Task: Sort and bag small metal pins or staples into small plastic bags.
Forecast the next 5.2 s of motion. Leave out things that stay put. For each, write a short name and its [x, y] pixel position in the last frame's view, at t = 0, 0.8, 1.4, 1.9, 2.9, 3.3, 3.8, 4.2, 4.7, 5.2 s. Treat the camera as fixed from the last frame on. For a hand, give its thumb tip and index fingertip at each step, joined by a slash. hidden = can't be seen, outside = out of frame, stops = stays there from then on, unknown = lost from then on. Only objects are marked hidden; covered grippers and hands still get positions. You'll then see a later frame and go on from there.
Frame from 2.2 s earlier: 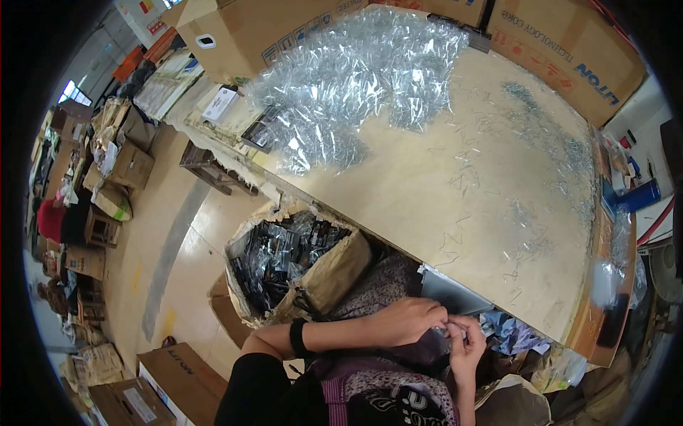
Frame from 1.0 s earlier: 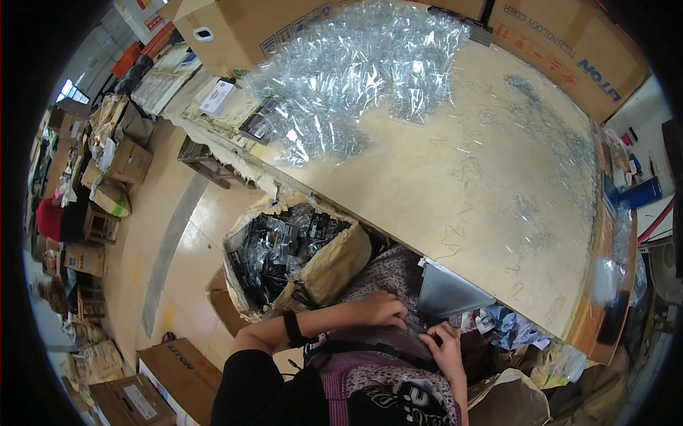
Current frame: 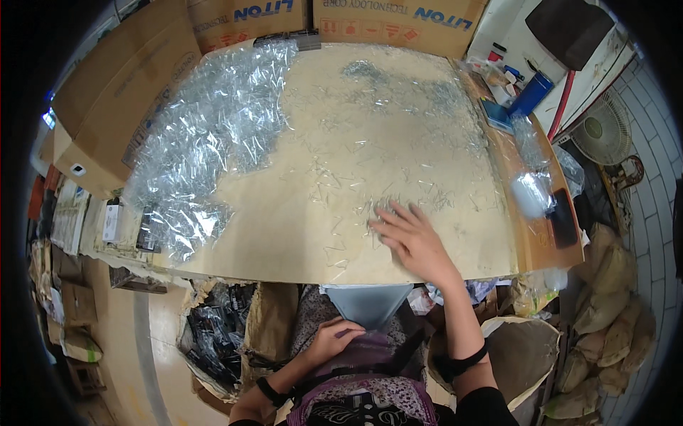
small clear plastic bag: [368, 341] [371, 353] [370, 349] [368, 349] [351, 282] [324, 236] [323, 237] [220, 223] [213, 216] [213, 216]
small clear plastic bag: hidden hidden hidden hidden hidden hidden hidden hidden [534, 193] [382, 305]
batch of loose metal pins: [397, 213] [373, 316] [371, 327] [371, 331] hidden hidden hidden hidden hidden hidden
batch of loose metal pins: hidden hidden hidden hidden [469, 135] [453, 143] [350, 159] [358, 202] stops
left hand: [360, 333]/[360, 329] [361, 345]/[360, 341] [359, 342]/[360, 338] [363, 342]/[362, 338] [345, 291]/[352, 263] [333, 238]/[329, 215] [317, 231]/[311, 206] [224, 226]/[206, 207] [261, 242]/[246, 223] [369, 299]/[369, 297]
right hand: [386, 243]/[377, 221] [401, 318]/[385, 306] [389, 328]/[391, 317] [383, 335]/[384, 322] [375, 288]/[377, 265] [418, 155]/[438, 134] [333, 165]/[339, 137] [454, 195]/[451, 175] [531, 213]/[532, 206] [395, 304]/[394, 292]

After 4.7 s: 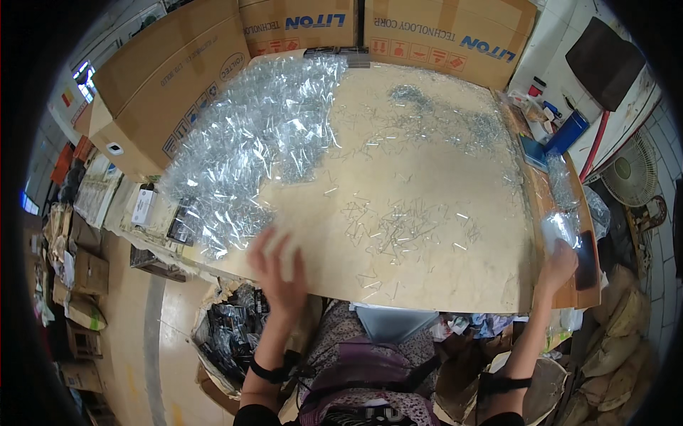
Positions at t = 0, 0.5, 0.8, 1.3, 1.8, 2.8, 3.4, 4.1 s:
small clear plastic bag: [559, 231] [404, 327] [392, 353] [381, 367] [378, 363] [384, 366] [386, 374] [384, 367]
batch of loose metal pins: [395, 227] [395, 227] [395, 227] [395, 227] [395, 227] [377, 249] [390, 319] [391, 347]
left hand: [297, 253]/[285, 234] [393, 320]/[393, 318] [384, 336]/[388, 329] [373, 362]/[368, 362] [369, 354]/[371, 350] [377, 355]/[377, 351] [378, 365]/[378, 359] [375, 355]/[375, 351]
right hand: [554, 250]/[555, 244] [417, 328]/[417, 316] [405, 334]/[402, 330] [396, 358]/[402, 360] [441, 280]/[453, 260] [357, 266]/[357, 236] [386, 334]/[382, 314] [406, 338]/[408, 326]

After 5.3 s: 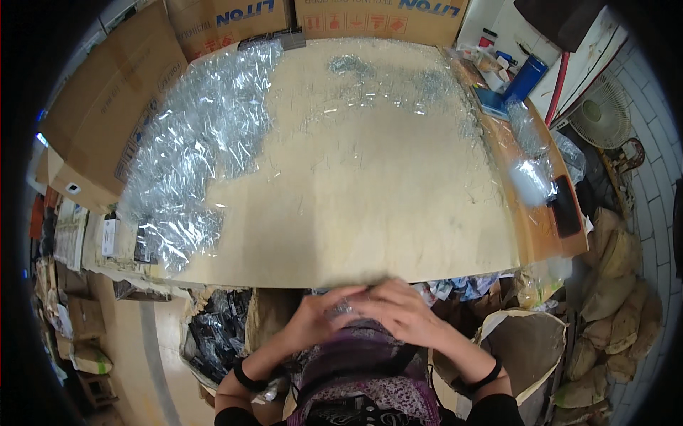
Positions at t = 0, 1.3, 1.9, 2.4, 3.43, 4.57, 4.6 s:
small clear plastic bag: [344, 310] [285, 219] [287, 221] [288, 215] [281, 220] [284, 216] [283, 214]
left hand: [353, 310]/[352, 285] [297, 227]/[276, 192] [297, 225]/[290, 206] [295, 222]/[284, 201] [295, 222]/[257, 186] stops
right hand: [371, 315]/[360, 301] [287, 202]/[291, 200] [297, 209]/[300, 202] [290, 192]/[293, 189] [275, 211]/[277, 203] [277, 178]/[276, 178] [284, 169]/[283, 166]

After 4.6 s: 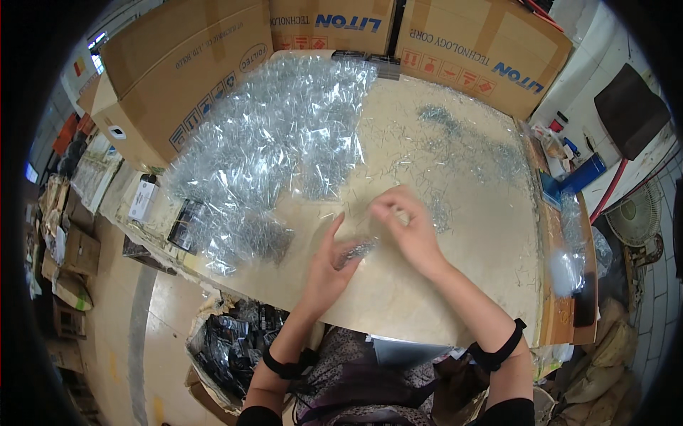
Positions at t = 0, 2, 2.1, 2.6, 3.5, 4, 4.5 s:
small clear plastic bag: hidden [438, 345] [425, 354] [395, 394] [389, 399] [380, 390] [387, 387]
batch of loose metal pins: [440, 213] [440, 213] [440, 213] [440, 213] [440, 213] [440, 213] [453, 250]
left hand: [362, 260]/[342, 216] [429, 350]/[436, 319] [422, 357]/[426, 337] [390, 378]/[389, 375] [389, 388]/[386, 387] [368, 374]/[368, 369] [379, 375]/[380, 371]
right hand: [377, 212]/[374, 207] [459, 342]/[449, 341] [446, 355]/[438, 350] [409, 378]/[406, 378] [406, 384]/[408, 391] [422, 360]/[435, 356] [435, 254]/[441, 225]

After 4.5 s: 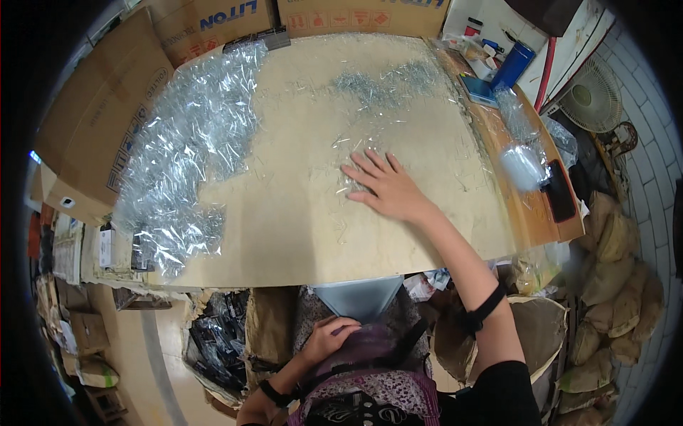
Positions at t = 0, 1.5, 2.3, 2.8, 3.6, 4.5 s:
small clear plastic bag: [368, 339] [373, 347] [356, 332] [360, 333] [357, 330] [373, 335]
batch of loose metal pins: [368, 176] [371, 323] stops
right hand: [358, 187]/[358, 158] [413, 315]/[404, 304] [547, 210]/[564, 199] [559, 208]/[582, 199] [490, 241]/[499, 225] [378, 283]/[351, 266]

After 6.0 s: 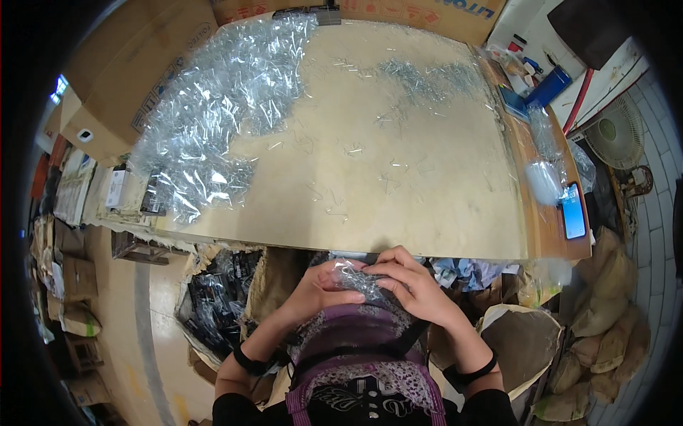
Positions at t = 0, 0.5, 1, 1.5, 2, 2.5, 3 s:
small clear plastic bag: [353, 280] [266, 213] hidden hidden hidden hidden hidden
bunch of filled pin bags: [207, 187] [207, 187] [199, 185] [213, 180] [245, 127] [245, 125] [254, 136]
left hand: [360, 296]/[363, 268] [281, 214]/[269, 205] [173, 186]/[143, 193] [199, 179]/[193, 178] [241, 126]/[232, 110] [217, 162]/[215, 127] [253, 188]/[253, 163]
right hand: [382, 283]/[372, 268] [336, 203]/[327, 183] [247, 198]/[244, 151] [246, 205]/[244, 153] [265, 163]/[291, 112] [257, 168]/[281, 115] [386, 96]/[403, 76]

